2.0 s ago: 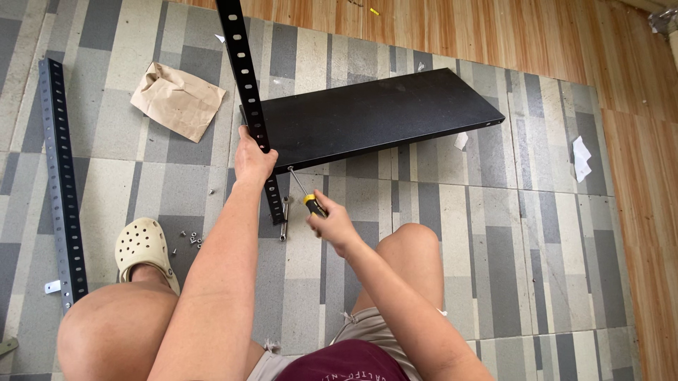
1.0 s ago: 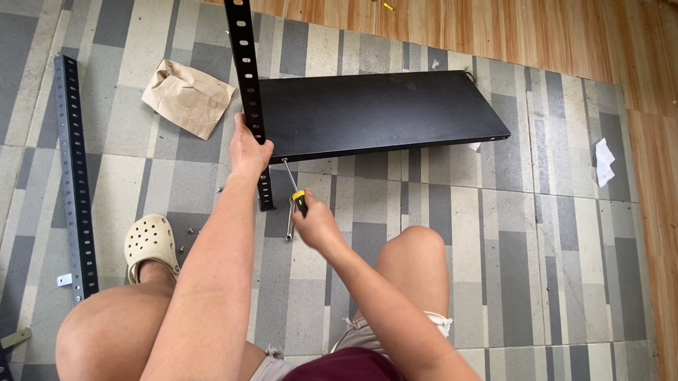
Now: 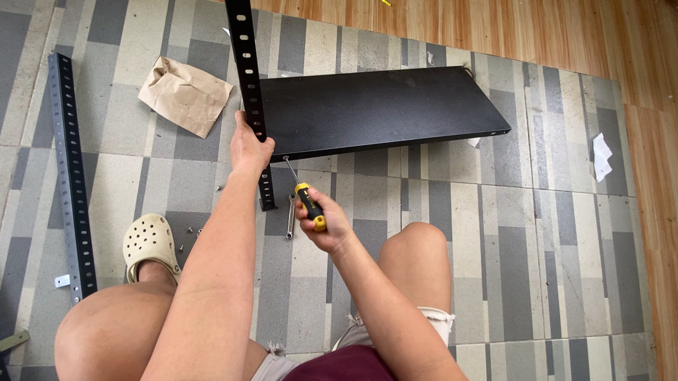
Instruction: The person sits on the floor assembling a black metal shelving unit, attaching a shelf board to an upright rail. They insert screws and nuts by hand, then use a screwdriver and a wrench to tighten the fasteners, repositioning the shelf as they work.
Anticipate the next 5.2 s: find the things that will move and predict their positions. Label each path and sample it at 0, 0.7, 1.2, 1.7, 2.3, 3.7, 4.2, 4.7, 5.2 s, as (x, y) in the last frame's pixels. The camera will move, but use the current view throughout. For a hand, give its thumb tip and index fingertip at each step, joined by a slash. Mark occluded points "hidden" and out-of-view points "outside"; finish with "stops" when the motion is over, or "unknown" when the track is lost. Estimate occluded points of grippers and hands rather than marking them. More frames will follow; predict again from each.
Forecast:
yellow and black screwdriver: (303, 190) (307, 193) (304, 191) (308, 193) (315, 197) (332, 204) (323, 215) (324, 202) (318, 197)
small silver wrench: (290, 217) (290, 217) (290, 217) (290, 217) (294, 209) (304, 183) (307, 186) (309, 179) (312, 170)
black slotted metal rail: (251, 93) (251, 94) (249, 95) (252, 98) (252, 113) stops
left hand: (267, 140)/(251, 119) (267, 141)/(249, 120) (266, 139)/(249, 119) (268, 141)/(250, 120) (298, 225)/(289, 217) (303, 169)/(297, 157) (301, 164)/(301, 160) (300, 161)/(302, 160) (298, 161)/(297, 156)
right hand: (304, 196)/(303, 185) (306, 205)/(308, 188) (308, 207)/(314, 182) (317, 210)/(318, 180) (317, 216)/(326, 188) (329, 220)/(336, 197) (324, 233)/(328, 209) (323, 221)/(327, 199) (325, 218)/(324, 195)

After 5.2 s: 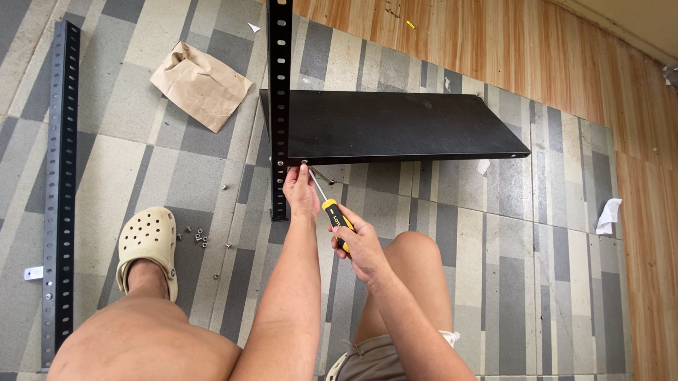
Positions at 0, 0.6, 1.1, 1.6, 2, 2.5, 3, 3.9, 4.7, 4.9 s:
right hand: (336, 229)/(335, 204) (335, 224)/(331, 205) (339, 224)/(333, 205) (339, 225)/(332, 208) (354, 221)/(335, 216) (341, 225)/(331, 206) (334, 225)/(331, 203) (333, 216)/(336, 196) stops

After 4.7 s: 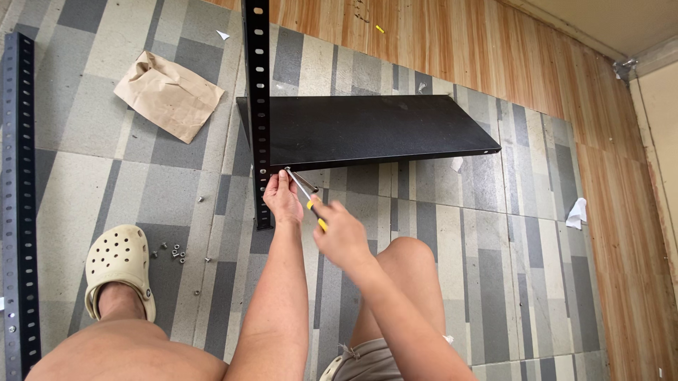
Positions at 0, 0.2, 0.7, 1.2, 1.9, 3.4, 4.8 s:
right hand: (316, 222)/(318, 195) (317, 223)/(319, 195) (321, 224)/(326, 201) (330, 218)/(341, 201) (326, 217)/(307, 211) (321, 225)/(329, 206) (314, 228)/(327, 209)

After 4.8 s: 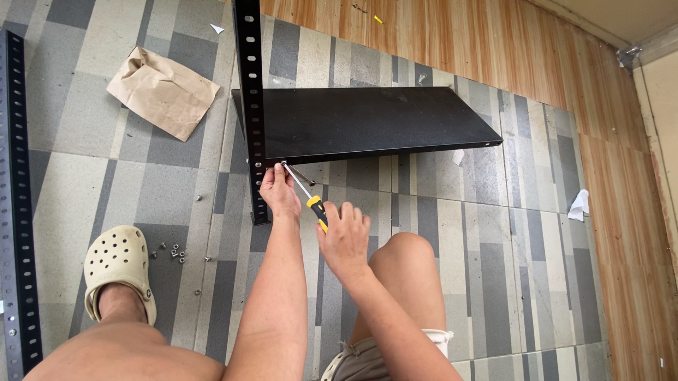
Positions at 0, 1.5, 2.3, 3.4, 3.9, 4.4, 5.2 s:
yellow and black screwdriver: (315, 202) (314, 151) (306, 142) (292, 145) (294, 143) (293, 139) (282, 144)
small silver wrench: (303, 178) hidden hidden hidden (318, 200) (315, 204) (311, 204)
right hand: (314, 225)/(327, 207) (289, 155)/(290, 158) (287, 154)/(291, 157) (285, 156)/(294, 154) (283, 155)/(292, 154) stops

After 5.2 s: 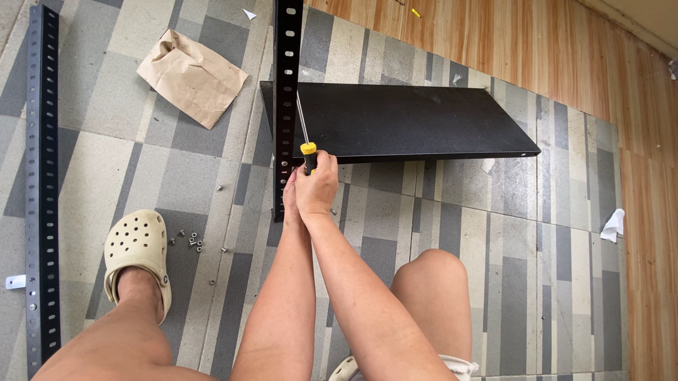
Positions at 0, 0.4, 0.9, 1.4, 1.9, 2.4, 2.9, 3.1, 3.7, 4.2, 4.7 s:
yellow and black screwdriver: (308, 149) (337, 187) (231, 221) (257, 230) (296, 229) (323, 240) (311, 228) (305, 235) (313, 216) (322, 240) hidden
small silver wrench: (332, 210) (290, 234) (241, 263) (243, 237) (262, 227) (211, 135) (269, 109) (256, 150) (273, 173) (245, 194) (324, 208)
black slotted metal rail: (285, 106) (285, 106) (285, 106) (285, 106) (285, 106) (285, 106) (297, 117) (297, 110) (288, 123) (290, 130) (290, 130)
left hand: (303, 169)/(307, 161) (307, 176)/(306, 175) (198, 231)/(202, 232) (188, 196)/(216, 201) (273, 161)/(277, 193) (215, 127)/(222, 121) (269, 104)/(279, 107) (259, 158)/(268, 153) (272, 186)/(284, 180) (233, 182)/(241, 182) (309, 207)/(304, 205)
right hand: (304, 163)/(314, 157) (320, 198)/(328, 195) (233, 235)/(239, 223) (247, 251)/(252, 239) (266, 240)/(273, 238) (302, 244)/(303, 245) (289, 229)/(293, 231) (286, 237)/(290, 237) (288, 213)/(296, 214) (314, 251)/(330, 241) (324, 211)/(321, 200)

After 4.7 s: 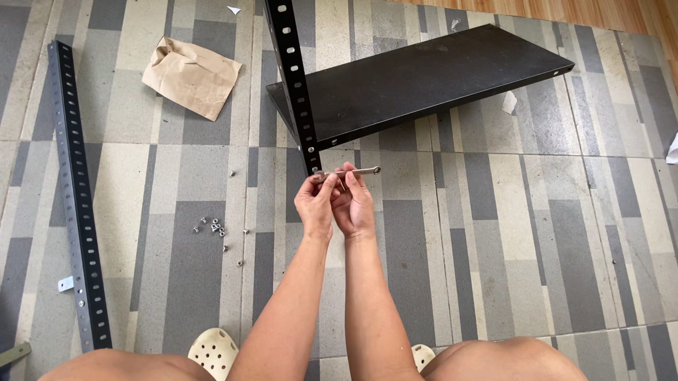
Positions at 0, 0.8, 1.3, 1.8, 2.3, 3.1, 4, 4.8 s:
small silver wrench: (347, 173) (339, 156) (351, 149) (355, 159) (344, 163) (339, 164) (333, 190) (340, 166)
black slotted metal rail: (300, 101) (316, 110) (317, 110) (317, 111) (309, 111) (313, 115) (301, 108) (305, 108)
left hand: (333, 174)/(329, 173) (329, 173)/(316, 160) (329, 171)/(315, 159) (329, 172)/(319, 163) (325, 170)/(316, 165) (327, 166)/(317, 162) (322, 171)/(313, 165) (317, 168)/(313, 160)
right hand: (349, 175)/(343, 165) (346, 149)/(339, 147) (349, 148)/(343, 150) (344, 154)/(341, 157) (320, 193)/(348, 154) (316, 181)/(335, 161) (330, 187)/(324, 184) (359, 164)/(344, 162)

